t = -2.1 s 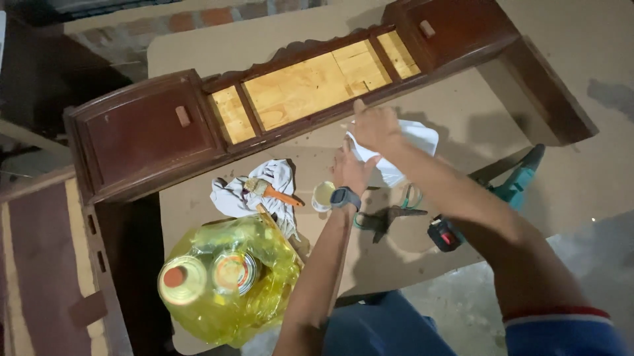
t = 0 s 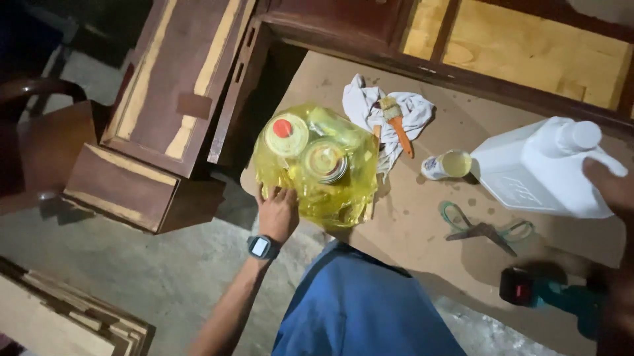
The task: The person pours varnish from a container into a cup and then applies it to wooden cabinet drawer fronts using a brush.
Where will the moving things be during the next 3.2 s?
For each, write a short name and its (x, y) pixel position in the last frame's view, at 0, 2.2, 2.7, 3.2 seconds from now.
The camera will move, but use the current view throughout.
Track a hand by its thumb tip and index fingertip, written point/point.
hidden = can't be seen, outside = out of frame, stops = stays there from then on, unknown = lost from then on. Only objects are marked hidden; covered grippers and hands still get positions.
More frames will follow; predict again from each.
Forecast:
white plastic jug: (540, 170) hidden hidden (223, 239)
yellow plastic bag of cans: (317, 166) (87, 41) outside outside
left hand: (293, 200)/(293, 199) outside unknown

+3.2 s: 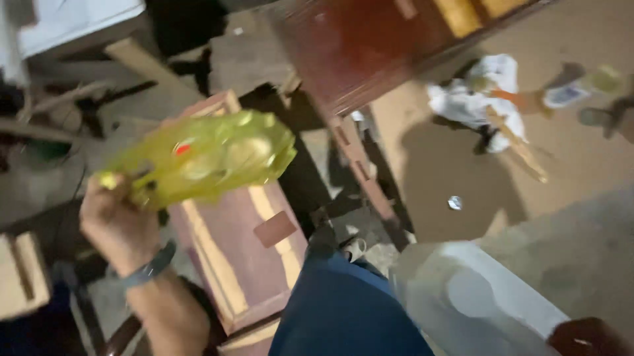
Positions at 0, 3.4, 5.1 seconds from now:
yellow plastic bag of cans: (208, 156) (249, 48) (269, 94)
left hand: (128, 188)/(118, 184) (263, 81)/(262, 88) (276, 122)/(277, 122)

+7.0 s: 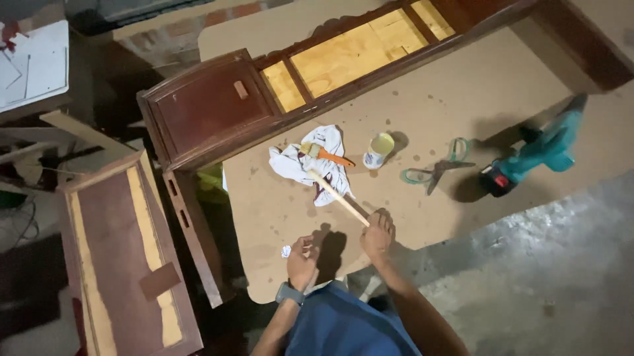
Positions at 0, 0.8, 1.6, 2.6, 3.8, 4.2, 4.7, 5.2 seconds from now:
wooden stirring stick: (343, 202) (413, 133) (378, 135) (388, 130) (392, 131) (391, 141) (393, 134) (389, 134)
orange-handled paintbrush: (325, 154) (325, 154) (325, 154) (325, 154) (325, 154) (323, 153) (340, 153) (344, 158)
white cloth rag: (312, 162) (312, 162) (312, 162) (312, 162) (312, 162) (312, 162) (319, 153) (323, 152)
left hand: (316, 247)/(313, 237) (358, 225)/(334, 221) (365, 238)/(334, 234) (365, 239)/(335, 233) (353, 172)/(348, 176) (348, 161)/(346, 169) (335, 181)/(338, 181) (320, 179)/(323, 176)
right hand: (366, 229)/(371, 220) (449, 116)/(462, 125) (388, 131)/(392, 132) (395, 123)/(400, 128) (392, 121)/(392, 126) (390, 129)/(393, 135) (398, 122)/(397, 125) (401, 125)/(403, 130)

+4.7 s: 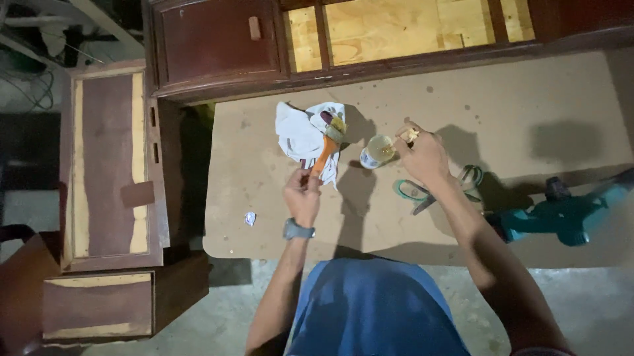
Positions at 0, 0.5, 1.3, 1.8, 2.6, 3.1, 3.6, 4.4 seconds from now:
orange-handled paintbrush: (328, 146) (324, 160) (377, 148) (380, 148) (379, 145) (376, 146) (371, 145) (310, 149)
left hand: (313, 173)/(317, 175) (288, 173)/(292, 171) (360, 133)/(354, 137) (372, 126)/(364, 128) (374, 140)/(367, 142) (375, 144)/(366, 144) (364, 147)/(356, 149) (295, 172)/(300, 173)
right hand: (401, 137)/(399, 140) (402, 143)/(402, 148) (417, 140)/(415, 138) (409, 143)/(407, 143) (403, 137)/(402, 141) (396, 135)/(397, 143) (394, 135)/(395, 140) (394, 138)/(399, 150)

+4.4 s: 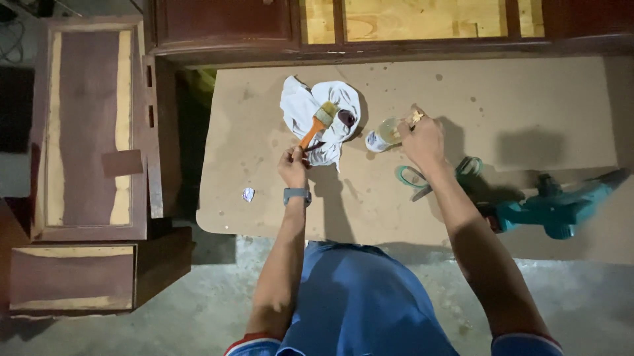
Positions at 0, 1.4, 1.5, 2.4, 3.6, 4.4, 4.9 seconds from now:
wooden stirring stick: (404, 125) (410, 123) (410, 124) (410, 121) (409, 123) (408, 121) (436, 118)
left hand: (297, 148)/(301, 150) (204, 193)/(196, 191) (201, 201)/(192, 201) (201, 201)/(201, 208) stops
right hand: (407, 119)/(411, 131) (413, 116)/(411, 124) (416, 117)/(414, 120) (412, 109)/(411, 120) (413, 117)/(412, 129) (417, 112)/(416, 124) (445, 107)/(444, 116)

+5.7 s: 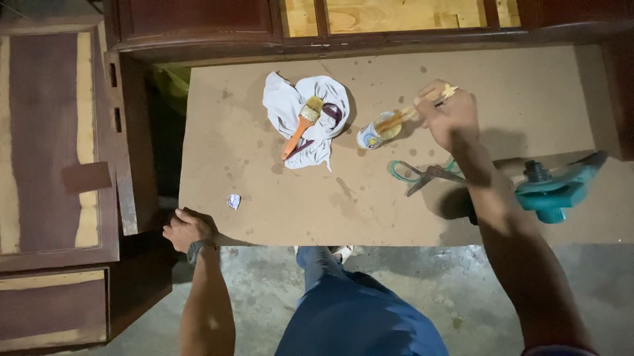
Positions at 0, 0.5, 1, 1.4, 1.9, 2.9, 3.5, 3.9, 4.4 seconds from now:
wooden stirring stick: (414, 110) (426, 101) (409, 105) (407, 109) (405, 113) (407, 111) (404, 113) (408, 113) (413, 110)
right hand: (420, 101)/(414, 99) (444, 81)/(443, 95) (415, 85)/(417, 98) (410, 92)/(411, 105) (410, 100)/(412, 111) (411, 106)/(412, 113) (405, 106)/(409, 117) (407, 106)/(411, 116) (420, 99)/(426, 113)

